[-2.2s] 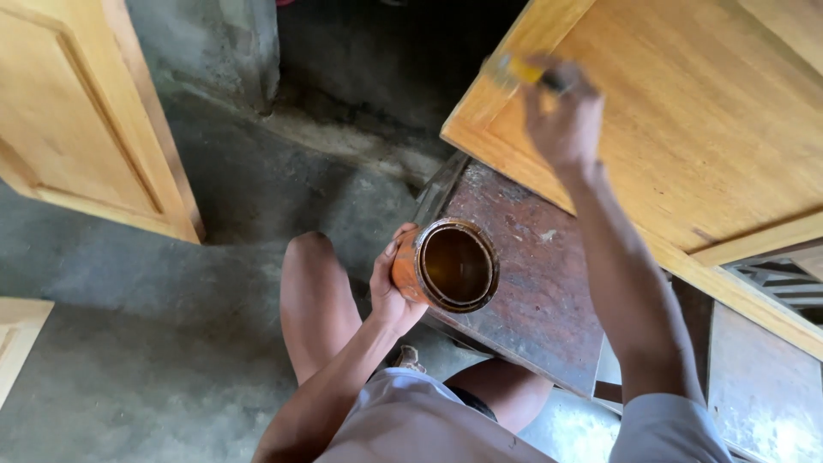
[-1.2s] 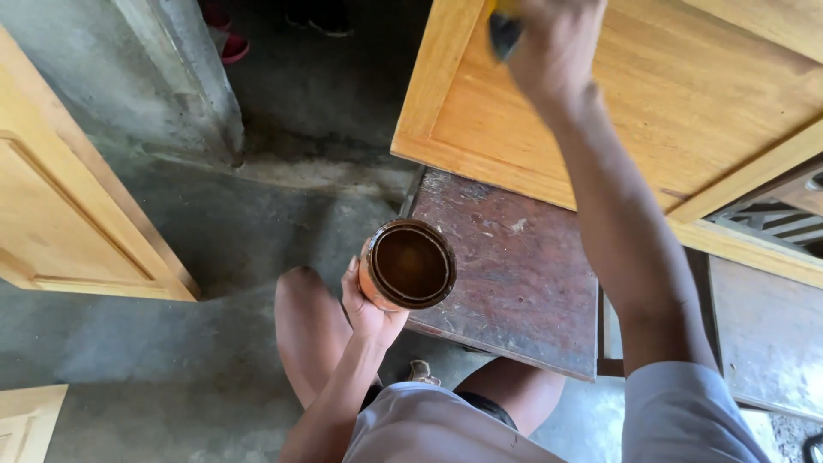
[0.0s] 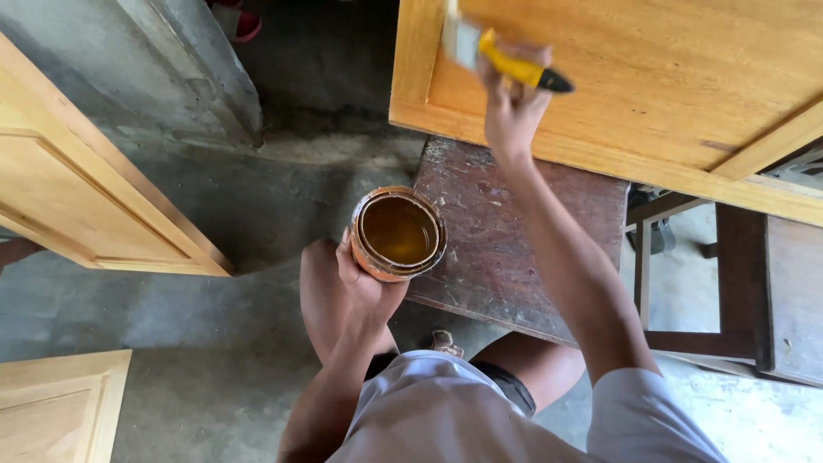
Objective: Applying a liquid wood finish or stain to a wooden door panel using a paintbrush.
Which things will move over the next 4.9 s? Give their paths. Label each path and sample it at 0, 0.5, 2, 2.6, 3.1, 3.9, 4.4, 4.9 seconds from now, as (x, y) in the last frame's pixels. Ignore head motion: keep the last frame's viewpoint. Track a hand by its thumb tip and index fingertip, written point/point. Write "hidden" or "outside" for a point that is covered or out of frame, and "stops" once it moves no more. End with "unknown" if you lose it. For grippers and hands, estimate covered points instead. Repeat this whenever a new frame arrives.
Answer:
orange can of wood finish: (397, 234) (399, 238) (410, 210) (416, 212) (418, 212) (415, 211) (426, 222) (424, 224)
yellow paintbrush with black tip: (504, 60) (494, 104) outside (712, 158) (708, 160) (700, 164) (509, 188) (482, 207)
left hand: (349, 233)/(379, 211) (352, 237)/(373, 219) (382, 222)/(401, 180) (388, 225)/(400, 181) (391, 227)/(410, 179) (389, 228)/(412, 179) (371, 214)/(397, 197) (370, 217)/(392, 206)
right hand: (485, 59)/(506, 41) (502, 114)/(492, 102) (813, 151)/outside (702, 146)/(722, 155) unknown

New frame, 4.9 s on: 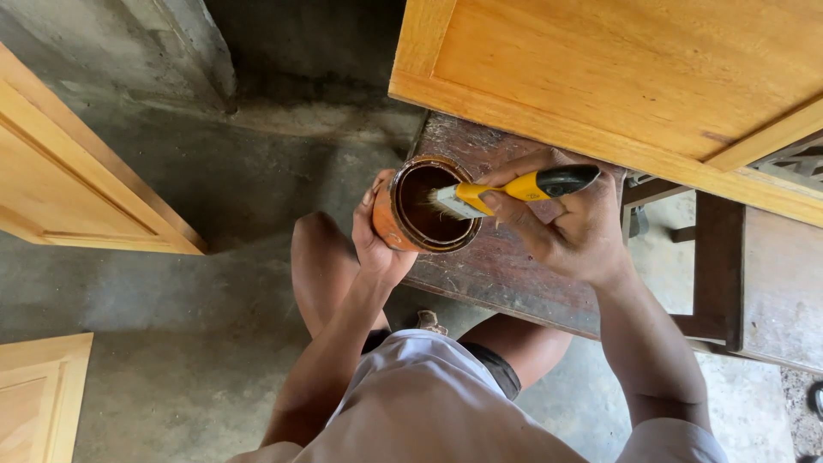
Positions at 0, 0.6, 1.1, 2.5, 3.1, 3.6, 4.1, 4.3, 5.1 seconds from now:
orange can of wood finish: (427, 206) (429, 220) (422, 211) (427, 192) (426, 200) (419, 201) (407, 216) (393, 239) (414, 180)
yellow paintbrush with black tip: (504, 192) (463, 205) (492, 192) (516, 133) (427, 27) (405, 48) outside (398, 106) outside
left hand: (370, 196)/(393, 185) (376, 204)/(398, 177) (369, 204)/(385, 176) (370, 181)/(387, 167) (369, 189)/(387, 172) (365, 191)/(380, 171) (348, 204)/(370, 188) (331, 227)/(355, 206) (285, 137)/(351, 106)
right hand: (488, 191)/(485, 175) (449, 216)/(454, 197) (493, 190)/(502, 215) (558, 122)/(538, 126) (436, 30)/(418, 39) (426, 52)/(403, 55) outside (427, 101)/(392, 99) outside

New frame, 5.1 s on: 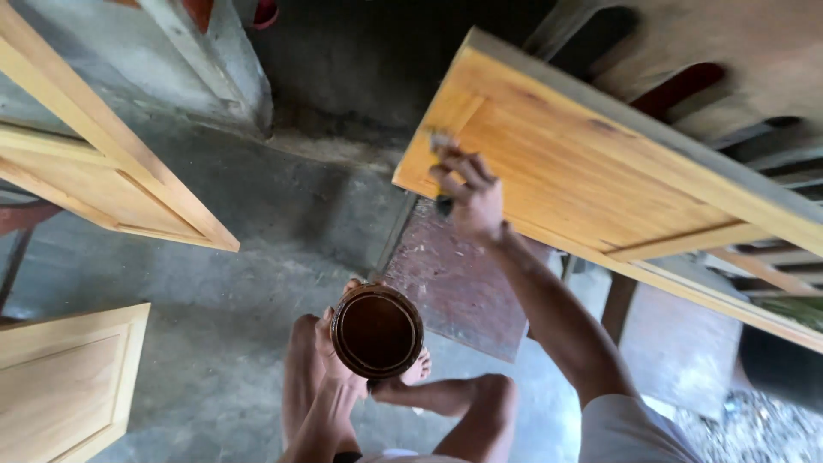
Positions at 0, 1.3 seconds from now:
orange can of wood finish: (377, 331) outside
yellow paintbrush with black tip: (442, 170) outside
left hand: (328, 312)/(355, 290) (529, 410)/(567, 407)
right hand: (442, 186)/(430, 172) outside

